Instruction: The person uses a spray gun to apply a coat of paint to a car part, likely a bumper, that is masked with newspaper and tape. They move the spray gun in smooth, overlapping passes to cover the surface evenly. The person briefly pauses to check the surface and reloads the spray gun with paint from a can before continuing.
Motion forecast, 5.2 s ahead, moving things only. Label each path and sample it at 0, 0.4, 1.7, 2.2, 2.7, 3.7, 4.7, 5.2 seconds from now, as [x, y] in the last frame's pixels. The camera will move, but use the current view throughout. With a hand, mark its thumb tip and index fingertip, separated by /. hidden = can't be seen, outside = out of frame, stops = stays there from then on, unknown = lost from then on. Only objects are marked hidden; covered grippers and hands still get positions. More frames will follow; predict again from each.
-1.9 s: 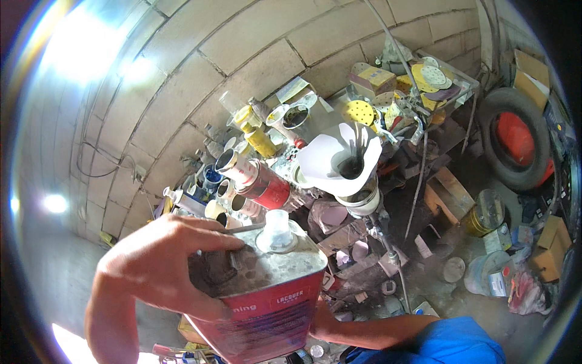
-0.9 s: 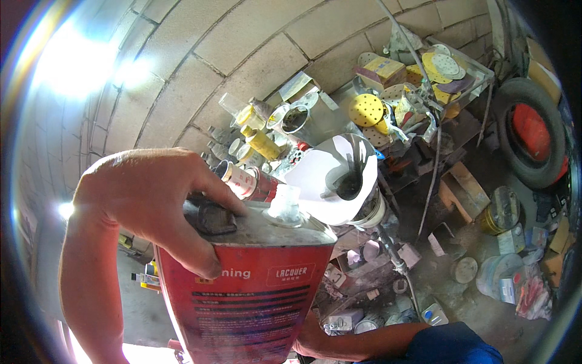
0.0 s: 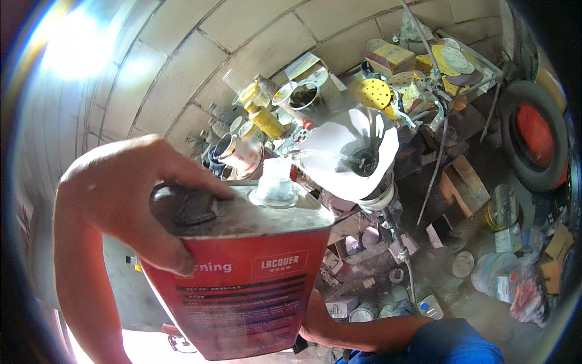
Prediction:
red lacquer can: [241, 268] [257, 325] outside [328, 344] [340, 331] hidden hidden hidden
flat metal stirring stick: hidden [306, 274] [315, 349] [364, 311] [389, 308] [463, 250] [478, 218] [494, 215]
white paper paint strainer: [350, 153] [350, 153] [350, 153] [350, 153] [350, 153] [350, 153] [289, 73] [296, 93]
left hand: [176, 272]/[214, 199] [242, 360]/[233, 323] outside/[327, 363] [352, 346]/[335, 350] [361, 334]/[344, 341] [324, 279]/[322, 272] [283, 108]/[282, 104] [320, 155]/[315, 130]
right hand: [287, 283]/[278, 290] [302, 303]/[305, 298] [326, 361]/[327, 341] [370, 325]/[372, 321] [390, 321]/[391, 318] [443, 289]/[443, 273] [468, 254]/[464, 245] [496, 263]/[501, 242]

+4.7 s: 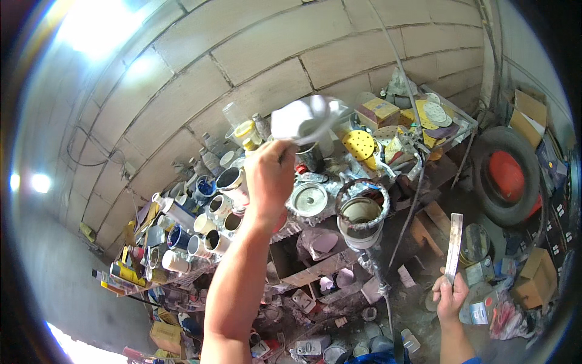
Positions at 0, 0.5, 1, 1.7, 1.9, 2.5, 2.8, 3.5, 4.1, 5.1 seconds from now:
flat metal stirring stick: [453, 250] [467, 245] [400, 219] [371, 216] [378, 221] [367, 212] [362, 222] [411, 202] [392, 231] [390, 192]
white paper paint strainer: [305, 120] [298, 138] stops
paint-crusted wire ring holder: [362, 202] [362, 202] [305, 202] [305, 202] [305, 202] [305, 202] [305, 202] [335, 208] [333, 208] hidden
left hand: [294, 151]/[292, 147] [320, 198]/[319, 175] [278, 218]/[280, 195] outside outside outside [286, 291]/[282, 273] [310, 251]/[320, 225] [307, 261]/[318, 227] outside/[246, 351]
right hand: [445, 281]/[441, 274] [472, 284]/[475, 266] [420, 237]/[410, 221] [370, 218]/[371, 215] [375, 233]/[374, 226] [367, 224]/[367, 220] [370, 221]/[368, 219] [443, 191]/[435, 193] [425, 249]/[419, 242] [401, 225]/[414, 187]

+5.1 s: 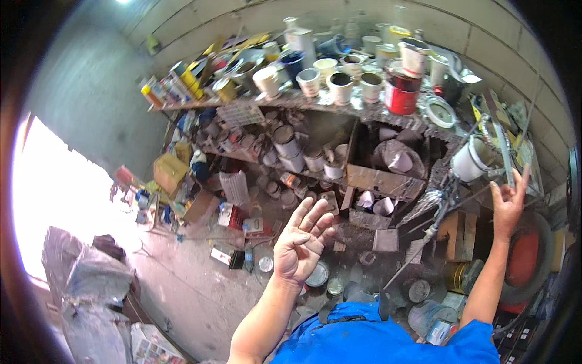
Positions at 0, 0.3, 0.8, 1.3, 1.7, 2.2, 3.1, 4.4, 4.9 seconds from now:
left hand: [306, 238]/[309, 199] [250, 292]/[248, 267] [290, 361]/[302, 355] [330, 362]/[330, 348] outside outside/[364, 360] outside unknown
right hand: [496, 184]/[520, 165] [478, 226]/[492, 217] [268, 306]/[253, 294] [260, 322]/[254, 316] [251, 315]/[246, 311] [271, 319]/[266, 317] outside unknown

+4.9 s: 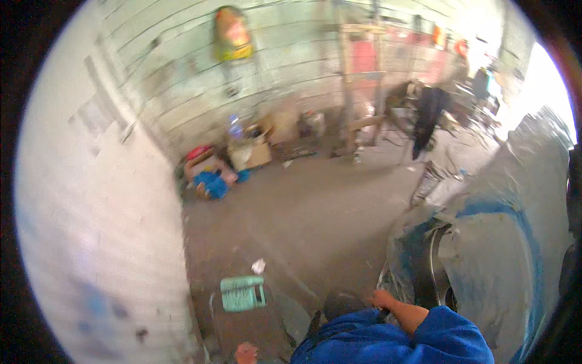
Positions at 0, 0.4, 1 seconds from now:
left hand: [252, 346]/[249, 343] [184, 228]/[180, 222] [141, 142]/[137, 138]
right hand: [367, 300]/[369, 296] [337, 254]/[340, 258] [261, 218]/[261, 221]

